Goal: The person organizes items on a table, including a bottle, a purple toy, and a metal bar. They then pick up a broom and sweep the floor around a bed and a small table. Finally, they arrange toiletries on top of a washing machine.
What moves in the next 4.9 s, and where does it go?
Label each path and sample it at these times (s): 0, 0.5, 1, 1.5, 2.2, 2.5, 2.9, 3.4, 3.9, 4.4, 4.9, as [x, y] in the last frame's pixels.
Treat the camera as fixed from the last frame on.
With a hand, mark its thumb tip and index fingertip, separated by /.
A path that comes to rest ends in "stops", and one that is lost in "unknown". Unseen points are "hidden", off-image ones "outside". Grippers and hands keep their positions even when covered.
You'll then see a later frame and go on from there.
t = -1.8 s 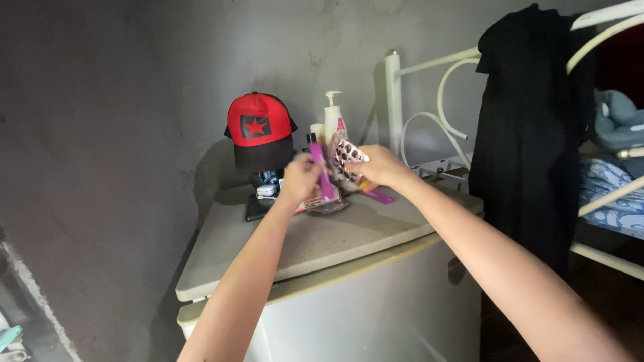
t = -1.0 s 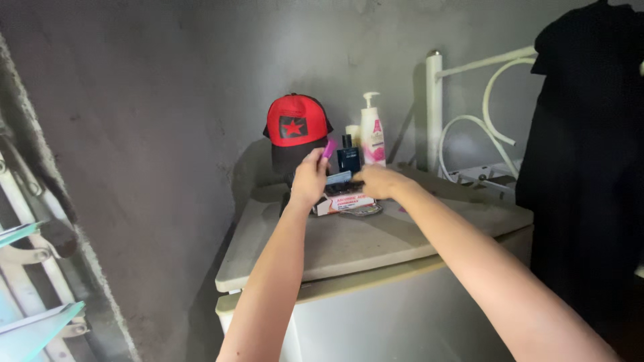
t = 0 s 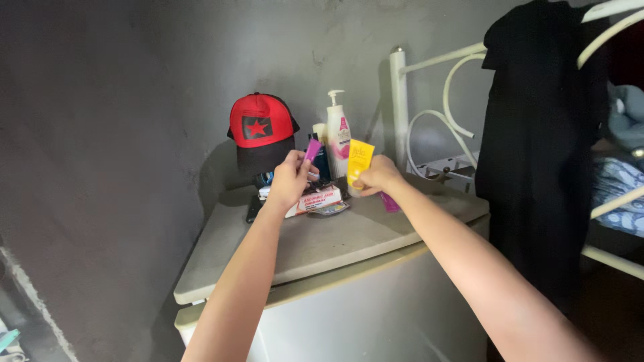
purple comb: [310, 157] [311, 161] [318, 187] [309, 186] [295, 184] stops
purple comb: [388, 202] [388, 202] [388, 202] [388, 203] [387, 203] [401, 204] [318, 173] [294, 182] [290, 179] [295, 177] [295, 177]
left hand: [309, 161]/[309, 159] [313, 158]/[308, 156] [317, 187]/[318, 184] [332, 181]/[331, 177] [315, 174]/[315, 173] [301, 171]/[303, 169] [278, 166]/[280, 162] [237, 192]/[234, 191] [271, 207]/[251, 212] [255, 205]/[254, 202] [289, 193]/[273, 195]
right hand: [357, 183]/[354, 172] [347, 185]/[355, 186] [341, 187]/[350, 170] [356, 176]/[355, 177] [376, 196]/[384, 192] [388, 200]/[396, 199] [336, 179]/[328, 173] [312, 179]/[308, 173] [309, 183]/[305, 178] [312, 181]/[303, 168] [334, 196]/[327, 188]

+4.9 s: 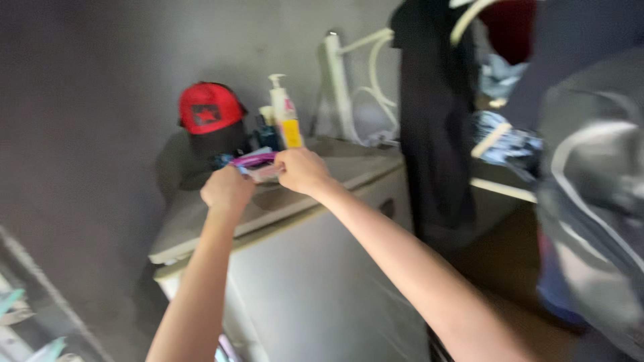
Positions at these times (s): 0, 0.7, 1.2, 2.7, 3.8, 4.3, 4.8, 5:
left hand: [248, 176]/[235, 180] [354, 276]/[343, 282] outside outside outside outside unknown
right hand: [285, 173]/[279, 168] [386, 289]/[386, 266] outside unknown

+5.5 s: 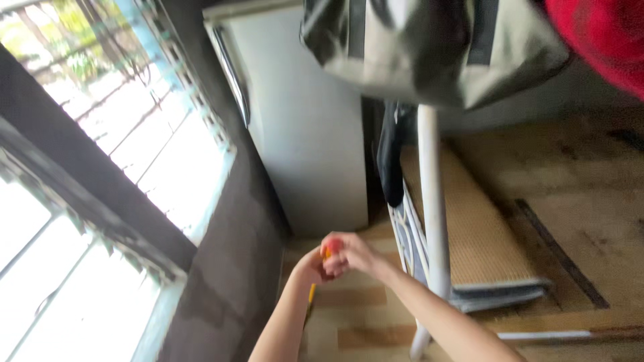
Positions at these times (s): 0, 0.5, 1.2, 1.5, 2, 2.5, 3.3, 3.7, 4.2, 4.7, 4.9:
broom with orange handle: [318, 274] [311, 211] [296, 83] [307, 98] [285, 97] [271, 92] [284, 96] [287, 86] [277, 63] [251, 14] [257, 22]
left hand: [323, 242]/[341, 253] [323, 224]/[323, 220] [282, 180]/[284, 168] [265, 141]/[273, 140] [262, 126]/[273, 126] [260, 106]/[274, 107] [219, 83]/[228, 87] [241, 87]/[247, 84] [238, 54]/[247, 59] [229, 33]/[238, 40] [225, 33]/[235, 40]
right hand: [327, 255]/[320, 251] [319, 217]/[319, 232] [293, 132]/[296, 116] [299, 105]/[308, 79] [289, 120]/[292, 95] [280, 126]/[285, 98] [275, 99]/[276, 74] [280, 90]/[278, 65] [271, 71]/[267, 52] [247, 23]/[246, 15] [257, 30]/[256, 27]

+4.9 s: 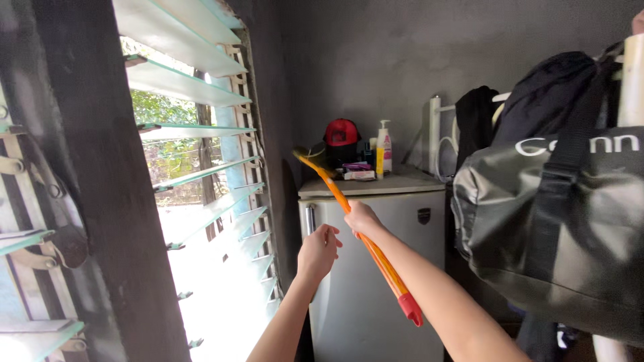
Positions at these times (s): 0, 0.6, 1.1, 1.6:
broom with orange handle: [348, 209] [332, 205] [336, 210] [376, 242]
right hand: [348, 217]/[345, 213] [330, 214]/[329, 208] [335, 218]/[332, 212] [375, 253]/[369, 237]

